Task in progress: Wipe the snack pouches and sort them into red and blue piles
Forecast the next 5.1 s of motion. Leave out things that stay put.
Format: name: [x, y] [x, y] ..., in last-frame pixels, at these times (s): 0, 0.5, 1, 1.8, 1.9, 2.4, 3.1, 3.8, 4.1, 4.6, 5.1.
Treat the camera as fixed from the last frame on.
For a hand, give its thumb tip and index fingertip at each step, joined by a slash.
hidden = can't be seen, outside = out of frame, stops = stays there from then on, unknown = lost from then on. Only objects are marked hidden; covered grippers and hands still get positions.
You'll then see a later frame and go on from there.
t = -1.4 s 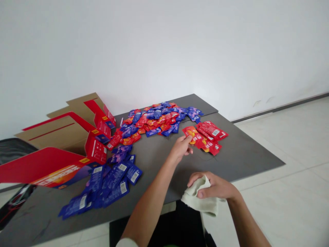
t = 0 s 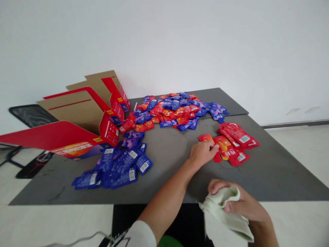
white cloth: [225, 216] [226, 210] [226, 208] [226, 204] [228, 205] [230, 204] [207, 176] [175, 144] [170, 168] [164, 177] [171, 157]
blue snack pouch: [185, 126] [185, 126] [188, 125] [190, 130] [190, 134] [174, 168] [171, 167] [171, 167] [171, 164] [173, 163] [171, 168]
left hand: [218, 145]/[214, 151] [203, 134]/[203, 140] [188, 131]/[187, 127] [187, 128]/[189, 132] [186, 131]/[187, 137] [167, 166]/[167, 162] [180, 204]/[178, 186] [177, 204]/[176, 185] stops
right hand: [225, 209]/[212, 195] [227, 209]/[214, 195] [228, 208]/[213, 192] [228, 203]/[215, 189] [229, 204]/[216, 190] [232, 207]/[220, 193] [203, 168]/[203, 161] [178, 148]/[172, 140] [175, 168]/[166, 161] [171, 177]/[162, 170] [174, 160]/[166, 149]

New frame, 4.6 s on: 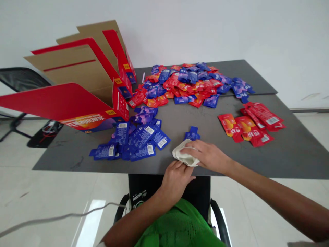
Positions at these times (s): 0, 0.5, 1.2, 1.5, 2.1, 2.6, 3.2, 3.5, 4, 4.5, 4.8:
white cloth: [185, 154] [193, 135] [192, 139] [189, 141] [226, 129] [230, 137] [228, 138] [211, 140] [192, 131] [189, 133] [187, 159]
blue snack pouch: [191, 141] [189, 146] [189, 147] [188, 148] [193, 144] [189, 148] [193, 152] [192, 152] [191, 152] [191, 152] [191, 146]
left hand: [193, 178]/[194, 164] [194, 177]/[195, 162] [194, 177]/[195, 163] [194, 177]/[195, 163] [199, 137]/[192, 129] [197, 141]/[195, 136] [196, 178]/[201, 171] [198, 183]/[200, 173] [194, 179]/[199, 173] stops
right hand: [192, 153]/[183, 147] [196, 138]/[189, 127] [195, 141]/[188, 131] [193, 145]/[186, 137] [225, 129]/[229, 120] [230, 135]/[232, 128] [227, 136]/[229, 129] [209, 143]/[209, 133] [197, 135]/[189, 126] [194, 137]/[186, 129] [193, 158]/[183, 151]

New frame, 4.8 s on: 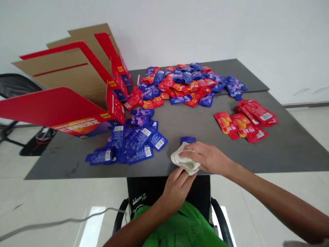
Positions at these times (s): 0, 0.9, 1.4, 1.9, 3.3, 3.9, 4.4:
white cloth: [185, 159] [187, 128] [186, 140] [190, 165] [229, 140] [234, 138] [210, 138]
blue snack pouch: [188, 145] [189, 151] [190, 153] [189, 147] [193, 156] [195, 146] [192, 144]
left hand: [193, 179]/[198, 172] [193, 177]/[196, 172] [193, 177]/[197, 172] [193, 177]/[195, 177] [186, 162]/[186, 160] [196, 140]/[193, 129] [204, 175]/[201, 162]
right hand: [191, 158]/[181, 151] [191, 132]/[184, 123] [190, 143]/[182, 135] [196, 163]/[185, 157] [231, 136]/[232, 129] [236, 135]/[237, 128] [208, 141]/[207, 130]

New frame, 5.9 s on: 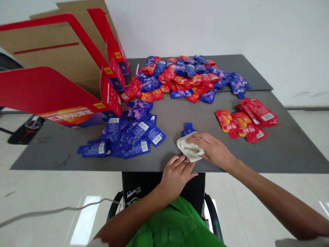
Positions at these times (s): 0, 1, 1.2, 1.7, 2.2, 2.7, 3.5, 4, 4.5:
white cloth: [190, 148] [194, 118] [224, 132] [235, 158] [235, 159] [236, 159] [235, 156] stops
blue snack pouch: [189, 135] [190, 142] [190, 140] [185, 139] [185, 137] [131, 117] [127, 101] [141, 107] [141, 107]
left hand: [197, 173]/[195, 163] [200, 172]/[196, 162] [198, 151]/[194, 146] [196, 136]/[186, 124] [197, 131]/[186, 131] [130, 103]/[130, 113] [122, 101]/[124, 107] [133, 124]/[136, 127] [155, 141]/[157, 143]
right hand: [195, 149]/[186, 141] [197, 120]/[194, 110] [221, 133]/[224, 121] [235, 158]/[238, 150] [234, 159]/[238, 150] [234, 158]/[237, 149] [233, 157]/[236, 147] stops

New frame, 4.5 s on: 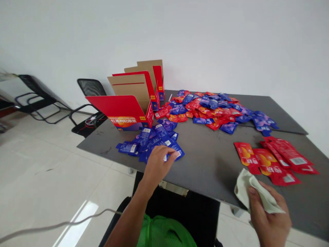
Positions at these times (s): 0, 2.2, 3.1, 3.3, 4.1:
white cloth: [253, 191] [248, 193] [251, 191] [251, 190] [248, 174]
blue snack pouch: hidden [215, 102] [206, 160] [198, 158] [198, 160]
left hand: [176, 152]/[176, 154] [223, 106]/[219, 103] [212, 169]/[205, 162] [202, 172]/[190, 151] [204, 197]/[207, 184]
right hand: [248, 190]/[256, 183] [247, 193]/[254, 187] [249, 189]/[257, 183] [248, 189]/[257, 183] [242, 170]/[248, 162]

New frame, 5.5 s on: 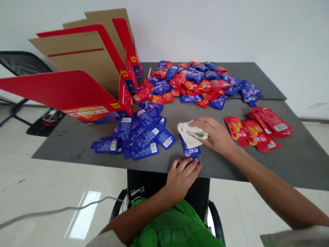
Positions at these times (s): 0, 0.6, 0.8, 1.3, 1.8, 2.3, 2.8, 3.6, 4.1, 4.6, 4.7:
white cloth: [191, 133] [188, 127] [186, 150] [191, 134] [187, 121] [187, 134] [190, 153] [230, 144] [232, 145] stops
blue snack pouch: [191, 145] [191, 145] [189, 141] [191, 146] [190, 146] [192, 147] [190, 142] [193, 146] [195, 142] [205, 160] [205, 160]
left hand: [196, 175]/[201, 165] [198, 174]/[201, 165] [198, 174]/[200, 165] [198, 175]/[200, 165] [199, 174]/[201, 166] [198, 174]/[201, 166] [197, 174]/[201, 166] [199, 145]/[189, 128] [200, 138]/[200, 128] [197, 176]/[207, 172] [200, 181]/[208, 173]
right hand: [194, 136]/[188, 125] [191, 129]/[186, 118] [192, 155]/[183, 149] [195, 136]/[187, 126] [190, 122]/[185, 114] [191, 137]/[184, 130] [197, 157]/[187, 151] [227, 142]/[231, 133] [230, 145]/[234, 137] [234, 142]/[238, 135] [232, 141]/[236, 133]

